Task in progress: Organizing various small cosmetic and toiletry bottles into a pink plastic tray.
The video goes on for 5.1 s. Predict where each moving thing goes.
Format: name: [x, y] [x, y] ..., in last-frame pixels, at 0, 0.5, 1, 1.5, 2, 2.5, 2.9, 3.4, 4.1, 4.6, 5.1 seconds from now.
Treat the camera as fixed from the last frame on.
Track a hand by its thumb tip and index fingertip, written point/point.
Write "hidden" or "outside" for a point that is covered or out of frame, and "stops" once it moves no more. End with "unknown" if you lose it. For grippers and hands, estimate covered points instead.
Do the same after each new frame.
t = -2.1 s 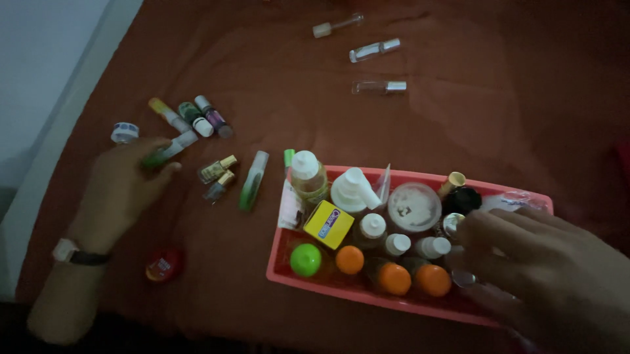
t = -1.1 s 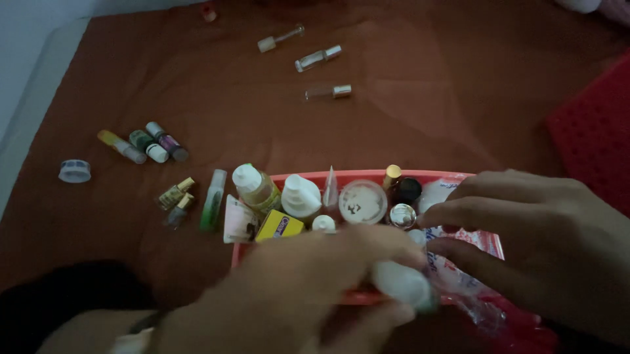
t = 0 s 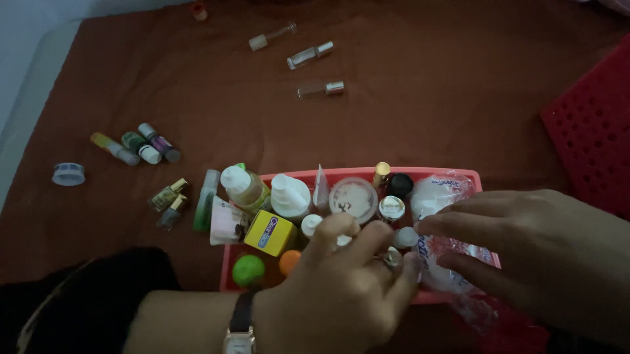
green spray tube with frosted cap: [207, 201] [207, 201] [205, 196] [203, 191] [91, 104] [437, 207] hidden hidden [420, 229] stops
left hand: [408, 280]/[407, 264] [415, 324]/[404, 274] [240, 233]/[242, 227] [213, 198]/[203, 182] [91, 116]/[50, 67] [436, 223]/[461, 194] [456, 228]/[470, 207] [402, 260]/[401, 249] [186, 348]/[194, 304] [97, 173]/[99, 162] [78, 164]/[84, 133]
right hand: [444, 266]/[422, 235] [450, 288]/[415, 249] [421, 309]/[399, 289] [440, 308]/[408, 283] [449, 254]/[428, 234] [471, 185]/[461, 165] [479, 206]/[465, 172] [457, 231]/[448, 194] [430, 303]/[419, 272] [445, 309]/[420, 281] [454, 288]/[446, 272]

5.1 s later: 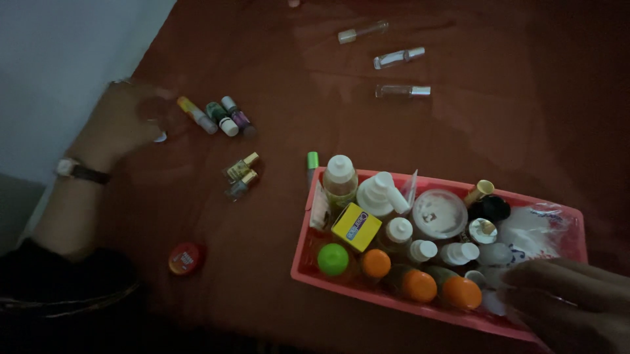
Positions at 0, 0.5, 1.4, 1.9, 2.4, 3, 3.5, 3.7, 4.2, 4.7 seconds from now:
yellow spray tube with frosted cap: [197, 114] [209, 130] outside [560, 255] [566, 265] [543, 246] [542, 251] stops
clear glass vial with silver cap: [399, 58] [399, 58] [399, 58] [399, 58] [399, 58] [399, 58] [399, 58] [399, 58] [407, 44] [433, 14]
purple roll-on bottle with silver cap: [238, 116] [267, 95] [386, 26] stops
dark green bottle with white cap: [222, 118] [236, 109] [276, 98] stops
left hand: [161, 125]/[170, 98] [192, 133]/[198, 125] outside/[522, 291] [496, 316]/[497, 309] [482, 322]/[492, 311] [487, 321]/[497, 302] [372, 224]/[394, 170] [352, 22]/[357, 9] [410, 62]/[415, 42] [419, 53]/[435, 3]
right hand: [517, 314]/[508, 296] [505, 316]/[503, 297] [556, 285]/[541, 243] [539, 290]/[530, 236] [530, 310]/[488, 248] [528, 291]/[506, 245] [535, 332]/[505, 269] [536, 305]/[508, 263] [610, 117]/[605, 105] [577, 141]/[585, 92]

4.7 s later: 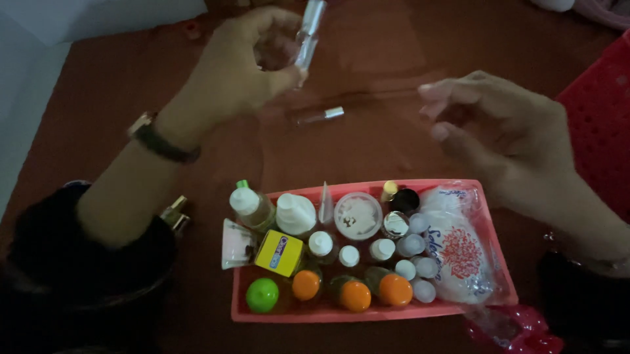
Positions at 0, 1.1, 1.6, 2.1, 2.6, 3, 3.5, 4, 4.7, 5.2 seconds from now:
clear glass vial with silver cap: [307, 39] [412, 249] [412, 251] [412, 252] [410, 259] [416, 267] stops
clear glass vial with frosted cap: [260, 46] [260, 46] [260, 46] [260, 46] [260, 46] [260, 46] [260, 46] [261, 45] [349, 37] [511, 183]
left hand: [299, 77]/[301, 32] [400, 316]/[404, 303] [397, 317]/[401, 299] [395, 324]/[401, 307] [390, 310]/[393, 300] [334, 296]/[345, 278] [249, 74]/[262, 60] [246, 54]/[252, 56] [341, 28]/[330, 9] [476, 134]/[481, 86]
right hand: [435, 135]/[426, 94] [435, 266]/[409, 236] [424, 291]/[386, 259] [455, 295]/[406, 251] [464, 317]/[416, 273] [468, 317]/[441, 266] [469, 322]/[434, 277] [471, 318]/[440, 287] [466, 232]/[466, 139] [485, 203]/[523, 125]

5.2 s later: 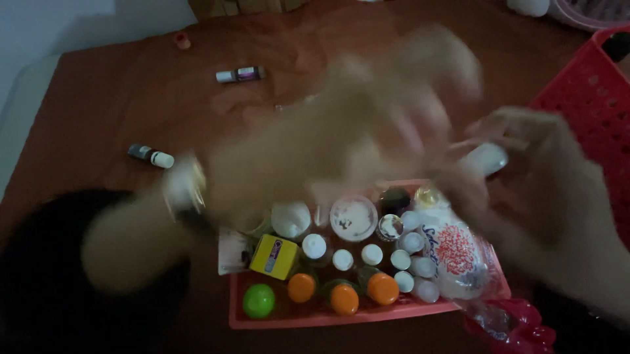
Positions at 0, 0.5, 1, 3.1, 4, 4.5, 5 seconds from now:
clear glass vial with frosted cap: [463, 174] [463, 163] [417, 193] hidden hidden hidden hidden
purple roll-on bottle with silver cap: [240, 75] [254, 76] hidden [246, 73] stops
left hand: [435, 132]/[441, 91] [271, 81]/[259, 69] [274, 91]/[260, 73] [372, 221]/[409, 204] [401, 211]/[405, 207] [411, 201]/[407, 205] [398, 192]/[392, 204]
right hand: [450, 198]/[480, 127] [456, 172]/[457, 154] [429, 216]/[407, 181] [474, 225]/[416, 210] [440, 226]/[455, 218] [448, 231]/[451, 213] [451, 235]/[414, 225]

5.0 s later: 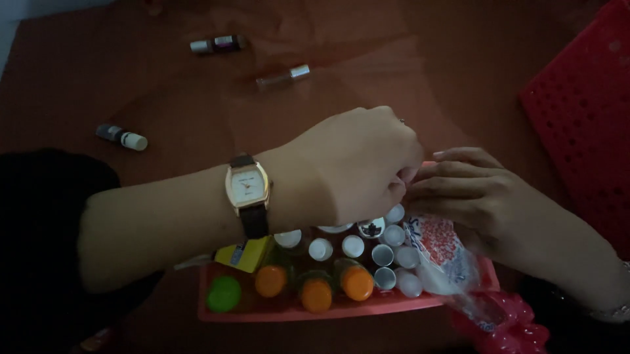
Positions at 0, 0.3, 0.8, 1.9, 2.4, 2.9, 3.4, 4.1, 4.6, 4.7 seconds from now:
small clear perfume bottle with gold cap: hidden hidden [150, 228] [150, 228] [150, 228] [149, 223] [128, 285] [401, 245] hidden hidden
plastic bag of cotton pads: [438, 246] [452, 252] [435, 210] [453, 238] [444, 237] [436, 236] [432, 246] [439, 247] stops
left hand: [391, 181]/[384, 193] [420, 223]/[401, 217] [416, 311]/[409, 297] outside [47, 327]/[43, 303] [139, 247]/[126, 221] [88, 305]/[58, 269] [374, 275]/[382, 249] outside/[217, 304] [220, 353]/[221, 296]
right hand: [446, 224]/[407, 214] [455, 226]/[441, 216] [482, 316]/[445, 299] [468, 263]/[421, 213] unknown

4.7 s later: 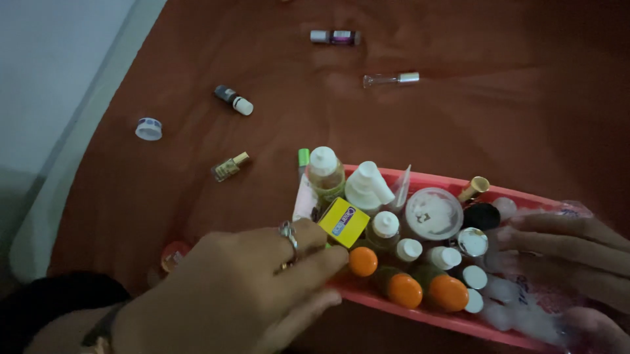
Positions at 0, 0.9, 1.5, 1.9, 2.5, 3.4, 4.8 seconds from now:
plastic bag of cotton pads: [546, 285] [547, 283] [550, 310] [542, 296] [552, 302] [552, 300] [572, 277]
left hand: [323, 305]/[334, 256] [371, 299]/[378, 253] [531, 328]/[540, 283] [542, 246]/[582, 224] [517, 252]/[559, 230] [421, 255]/[436, 237] [300, 313]/[305, 304]
right hand: [566, 300]/[514, 250] [561, 303]/[514, 248] [568, 304]/[532, 273] [562, 304]/[531, 266] [575, 309]/[538, 267] [572, 307]/[537, 263] unknown

